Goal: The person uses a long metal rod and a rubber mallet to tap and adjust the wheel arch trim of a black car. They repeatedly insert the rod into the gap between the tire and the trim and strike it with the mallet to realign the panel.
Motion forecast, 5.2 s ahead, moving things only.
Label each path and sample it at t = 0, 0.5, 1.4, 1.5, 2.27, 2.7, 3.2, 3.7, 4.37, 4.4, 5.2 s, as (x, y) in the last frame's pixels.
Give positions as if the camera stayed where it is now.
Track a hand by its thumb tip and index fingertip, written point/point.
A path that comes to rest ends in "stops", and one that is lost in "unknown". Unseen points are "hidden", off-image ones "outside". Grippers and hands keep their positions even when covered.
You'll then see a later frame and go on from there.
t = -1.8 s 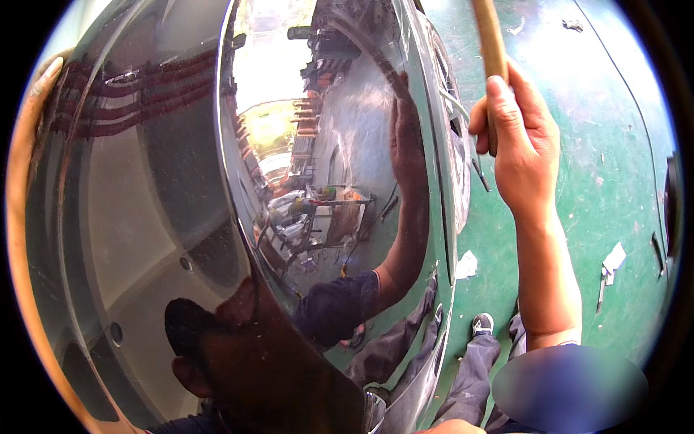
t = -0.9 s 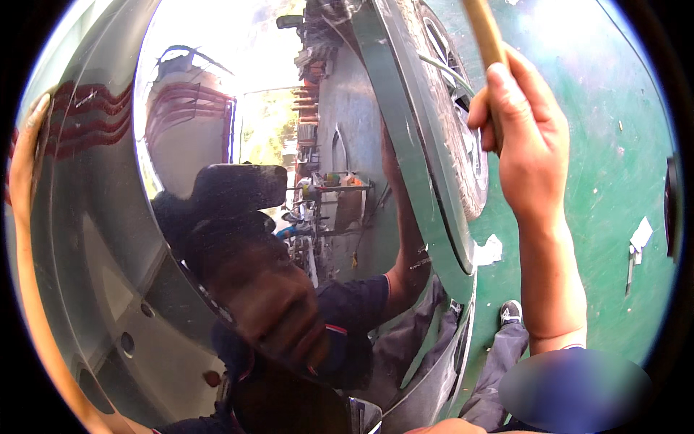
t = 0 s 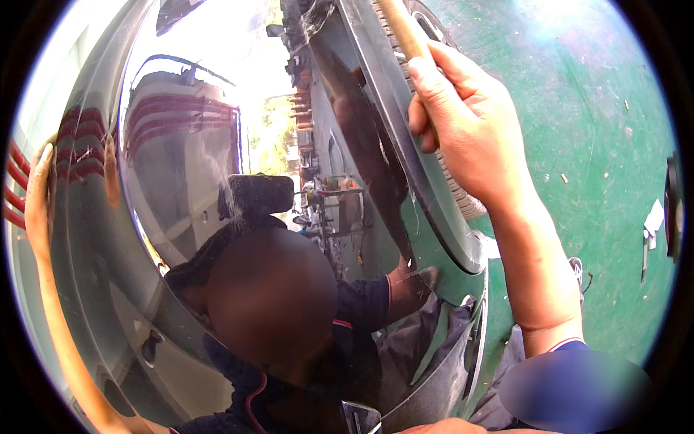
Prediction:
wooden-handled hammer with red tip: (399, 20) (444, 35) (413, 22) (438, 21) (439, 41) outside (429, 24) (654, 135) hidden hidden outside
left hand: (56, 169)/(56, 144) (52, 174)/(47, 146) (38, 158)/(52, 143) (38, 160)/(53, 145) (63, 187)/(52, 153) (54, 163)/(65, 143) (71, 175)/(72, 148) (72, 175)/(69, 158) (313, 388)/(390, 365) (307, 389)/(388, 369) outside
right hand: (432, 59)/(416, 55) (440, 58)/(421, 52) (432, 48)/(414, 43) (430, 50)/(413, 44) (432, 55)/(415, 63) (422, 40)/(415, 61) (469, 87)/(457, 92) unknown

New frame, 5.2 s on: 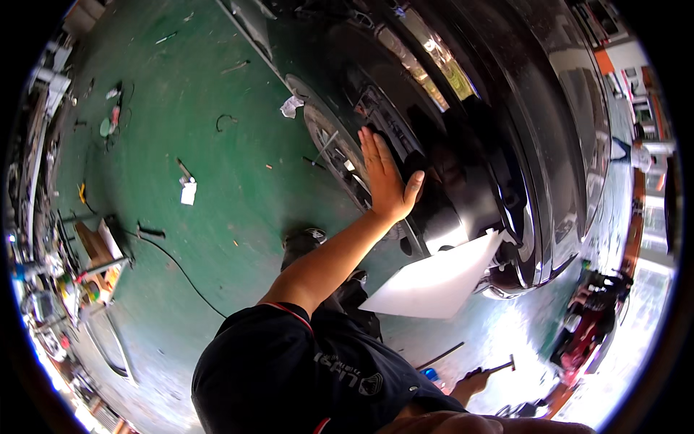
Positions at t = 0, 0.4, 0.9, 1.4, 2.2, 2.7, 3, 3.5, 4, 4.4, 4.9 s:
wooden-handled hammer with red tip: (494, 370) (599, 222) (576, 150) (565, 130) (575, 149) (576, 145) (575, 145) (569, 140) (563, 132) (579, 136) (382, 110)
white reflector light board: (436, 282) (436, 282) (388, 208) (217, 187) (264, 67) (266, 69) (268, 73) (285, 93) stops
left hand: (422, 172)/(377, 133) (378, 298)/(371, 255) (328, 221)/(331, 214) (192, 203)/(186, 191) (239, 108)/(247, 102) (244, 99)/(251, 99) (242, 105)/(261, 104) (333, 208)/(338, 201) (442, 237)/(403, 215) (379, 145)/(335, 124) (426, 194)/(370, 164)
right hand: (491, 368)/(484, 368) (575, 246)/(576, 240) (558, 180)/(555, 174) (547, 170)/(547, 162) (562, 187)/(561, 181) (562, 187)/(561, 183) (563, 189)/(563, 182) (563, 183)/(559, 176) (569, 172)/(559, 153) (581, 183)/(569, 160) (440, 130)/(427, 97)

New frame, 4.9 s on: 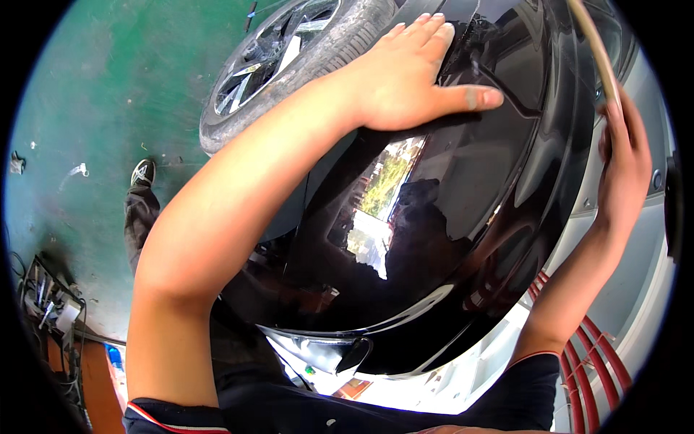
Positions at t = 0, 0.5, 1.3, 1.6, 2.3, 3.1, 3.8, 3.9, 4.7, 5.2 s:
wooden-handled hammer with red tip: (596, 46) (564, 5) outside outside outside outside (546, 0) outside outside (546, 9)
left hand: (487, 109)/(441, 21) (471, 107)/(422, 21) (466, 117)/(426, 27) unknown
right hand: (611, 103)/(611, 87) (610, 62)/(611, 37) (614, 59)/(612, 34) (609, 60)/(606, 34) (609, 66)/(606, 42) (610, 69)/(609, 45) (608, 75)/(605, 50) (603, 72)/(600, 47) (607, 71)/(605, 48) (613, 79)/(610, 52)

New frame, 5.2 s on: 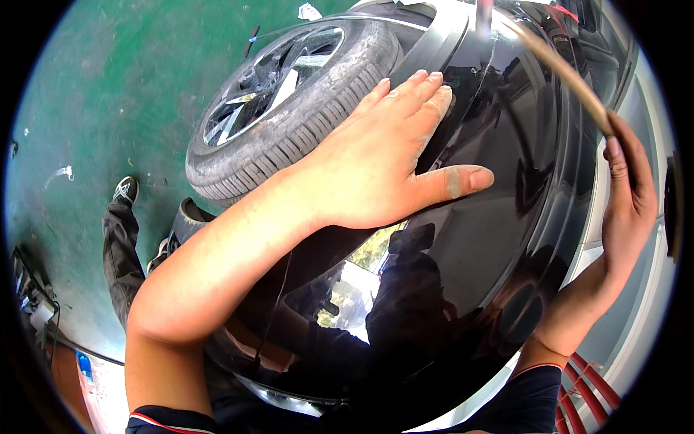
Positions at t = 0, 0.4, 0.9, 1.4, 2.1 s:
wooden-handled hammer with red tip: (563, 69) (626, 67) (574, 72) (587, 69) (578, 69)
right hand: (621, 144)/(621, 115) (652, 169)/(652, 144) (640, 149)/(634, 122) (638, 153)/(636, 131) (637, 161)/(633, 141)

